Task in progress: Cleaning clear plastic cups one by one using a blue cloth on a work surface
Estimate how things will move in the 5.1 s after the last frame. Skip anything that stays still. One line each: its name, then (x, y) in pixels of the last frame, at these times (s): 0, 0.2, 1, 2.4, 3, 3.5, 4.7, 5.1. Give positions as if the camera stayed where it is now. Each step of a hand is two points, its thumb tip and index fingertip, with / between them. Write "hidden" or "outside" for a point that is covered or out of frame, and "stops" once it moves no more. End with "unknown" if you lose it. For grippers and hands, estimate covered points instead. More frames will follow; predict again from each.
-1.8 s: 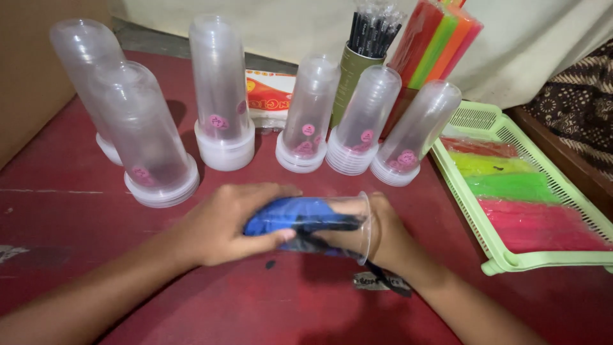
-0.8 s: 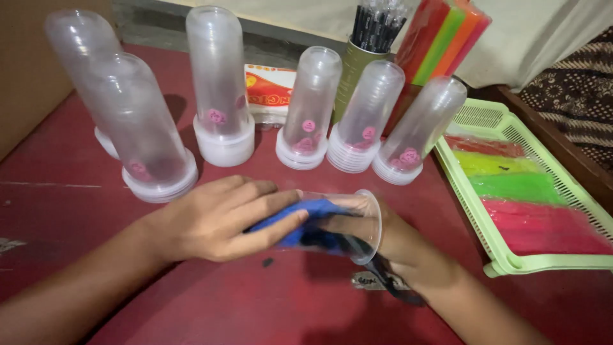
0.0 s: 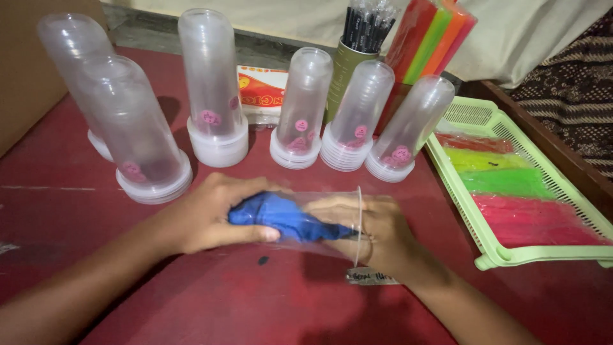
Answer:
blue and grey cloth: (285, 218) (285, 211) (343, 201) (319, 242) (312, 247) (304, 237) (268, 264) (268, 264)
clear plastic cup: (299, 222) (288, 208) (268, 190) (362, 132) (439, 89) outside (354, 93) hidden
left hand: (278, 239)/(286, 198) (260, 202)/(279, 199) (228, 191)/(261, 166) (266, 226)/(245, 117) (265, 269)/(234, 259) (276, 266)/(302, 234) (272, 194)/(277, 165) (142, 92)/(42, 37)
right hand: (311, 229)/(310, 222) (321, 220)/(318, 208) (390, 185)/(356, 184) (356, 170)/(389, 119) (403, 125)/(492, 66) outside (308, 73)/(323, 53) (228, 55)/(237, 6)

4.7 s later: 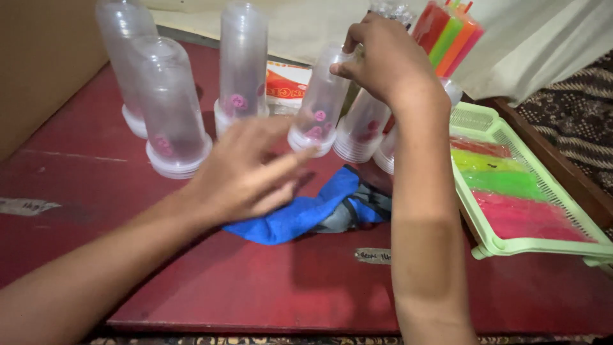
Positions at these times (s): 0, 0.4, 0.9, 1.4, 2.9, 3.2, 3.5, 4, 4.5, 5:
clear plastic cup with pink sticker: hidden hidden hidden hidden (459, 123) (469, 122) (468, 119) (445, 124) (407, 132) (360, 154)
tall stack of clear plastic cups: (242, 72) (242, 72) (263, 84) (322, 142) (315, 121) (310, 120) (296, 118) (280, 106) (271, 96) (266, 93)
left hand: (304, 174)/(314, 146) (190, 76)/(113, 20) (253, 123)/(242, 73) (298, 177)/(295, 105) (301, 172)/(286, 125) (302, 176)/(291, 128) (299, 175)/(280, 123) (279, 157)/(260, 88) (281, 148)/(299, 115) (290, 184)/(304, 160)
right hand: (335, 71)/(349, 53) (272, 47)/(285, 5) (250, 66)/(280, 41) (352, 137)/(357, 114) (467, 143)/(510, 120) (474, 141)/(525, 120) (472, 144)/(522, 117) (444, 154)/(490, 119) (407, 171)/(448, 125) (357, 206)/(392, 148)

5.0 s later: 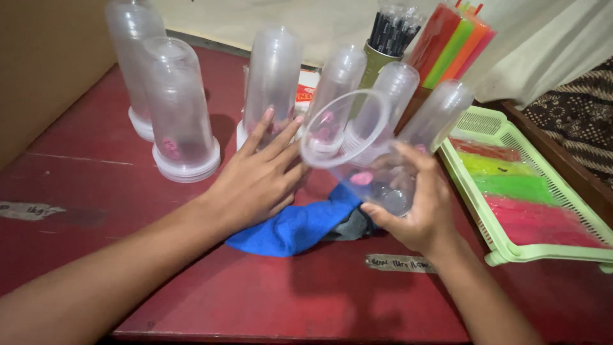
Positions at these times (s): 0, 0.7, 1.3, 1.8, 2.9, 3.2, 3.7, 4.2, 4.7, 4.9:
blue and grey cloth: (311, 225) (311, 225) (358, 234) (364, 206) (376, 183) (388, 189) (384, 174) (397, 191) (402, 187) (397, 183)
clear plastic cup with pink sticker: (366, 153) (299, 130) (292, 111) (307, 145) (320, 145) (325, 147) (331, 154) (328, 153) (328, 153) (329, 161)
tall stack of clear plastic cups: (269, 91) (251, 84) stops
left hand: (294, 185)/(308, 160) (311, 174)/(292, 122) (293, 158)/(265, 98) (306, 160)/(301, 120) (320, 211)/(296, 111) (321, 216)/(289, 112) (323, 224)/(316, 129) (323, 217)/(315, 126) (315, 221)/(316, 127) (315, 231)/(320, 132)
right hand: (363, 206)/(398, 146) (337, 215)/(349, 137) (361, 210)/(372, 208) (345, 211)/(354, 197) (351, 186)/(354, 166) (361, 184)/(368, 174) (365, 169)/(373, 149) (340, 222)/(325, 206) (338, 211)/(324, 199) (355, 182)/(348, 170)

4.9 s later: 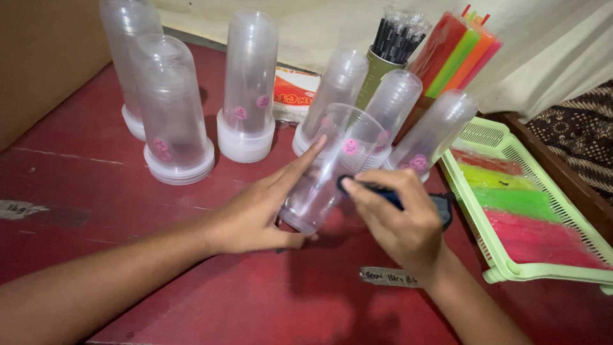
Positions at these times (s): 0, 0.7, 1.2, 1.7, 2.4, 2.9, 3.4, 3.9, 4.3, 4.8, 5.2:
blue and grey cloth: (397, 198) (390, 189) (408, 205) (389, 214) (382, 205) (377, 195) (389, 208) (382, 208) (380, 208) (376, 206) (371, 199)
clear plastic cup with pink sticker: (328, 171) (332, 179) (326, 171) (324, 163) (345, 182) (344, 226) (323, 188) (322, 183) (325, 185) (306, 172) (306, 172)
left hand: (310, 242)/(320, 141) (309, 244)/(333, 152) (316, 247)/(321, 140) (301, 236)/(315, 133) (317, 229)/(336, 165) (326, 254)/(336, 175) (319, 215)/(315, 154) (319, 215)/(321, 152) (323, 218)/(322, 156) (312, 191)/(309, 145) (311, 192)/(308, 144)
right hand: (353, 193)/(347, 181) (383, 172)/(383, 154) (345, 207)/(326, 188) (315, 241)/(299, 236) (386, 191)/(367, 171) (387, 195)/(373, 171) (408, 192)/(405, 170) (388, 181)/(377, 157) (398, 187)/(376, 156) (383, 189)/(359, 174) (379, 185)/(372, 150)

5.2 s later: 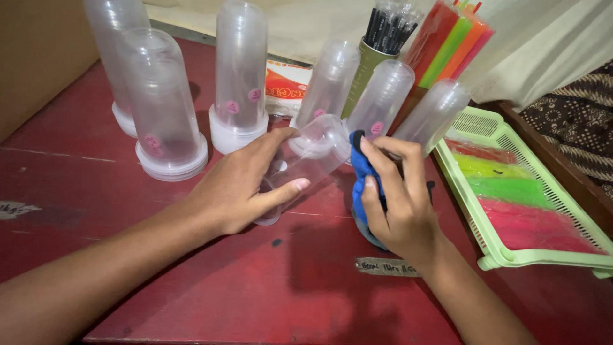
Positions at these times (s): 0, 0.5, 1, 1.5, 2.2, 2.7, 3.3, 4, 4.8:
clear plastic cup with pink sticker: (299, 165) (311, 174) (307, 177) (298, 156) (307, 163) (315, 176) (312, 171) (306, 165) (302, 157)
left hand: (304, 185)/(300, 136) (308, 200)/(306, 143) (311, 204)/(305, 140) (303, 179)/(290, 123) (307, 193)/(304, 132) (312, 205)/(314, 138) (311, 197)/(310, 136) (309, 191)/(302, 131) (303, 182)/(300, 128)
right hand: (371, 175)/(363, 140) (372, 176)/(364, 138) (371, 178)/(347, 155) (364, 181)/(349, 152) (371, 171)/(365, 132) (381, 167)/(386, 121) (370, 175)/(361, 137) (372, 179)/(352, 154) (367, 172)/(361, 137)

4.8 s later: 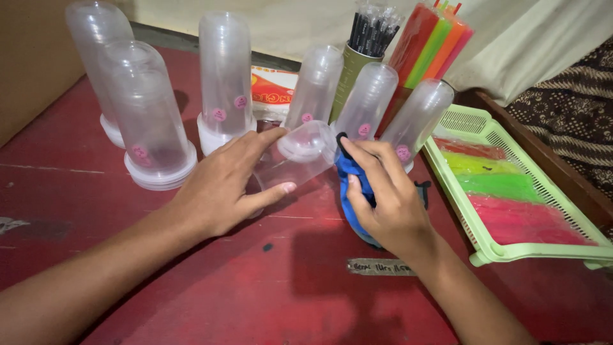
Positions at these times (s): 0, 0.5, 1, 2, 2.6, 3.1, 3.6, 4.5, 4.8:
blue and grey cloth: (354, 192) (356, 203) (354, 198) (355, 196) (357, 198) (361, 200) (355, 199) (363, 201) (361, 202)
clear plastic cup with pink sticker: (289, 161) (305, 186) (296, 175) (289, 163) (297, 178) (301, 191) (292, 174) (301, 185) (293, 182)
left hand: (290, 186)/(286, 132) (299, 216)/(309, 154) (299, 202)/(297, 144) (290, 187)/(283, 135) (295, 207)/(299, 147) (304, 218)/(305, 160) (298, 199)/(290, 139) (301, 217)/(304, 151) (295, 207)/(294, 147)
right hand: (353, 173)/(345, 139) (363, 172)/(343, 142) (363, 176)/(339, 157) (359, 170)/(348, 158) (362, 163)/(348, 152) (361, 170)/(343, 156) (353, 180)/(348, 171) (361, 166)/(360, 150) (355, 173)/(351, 163)

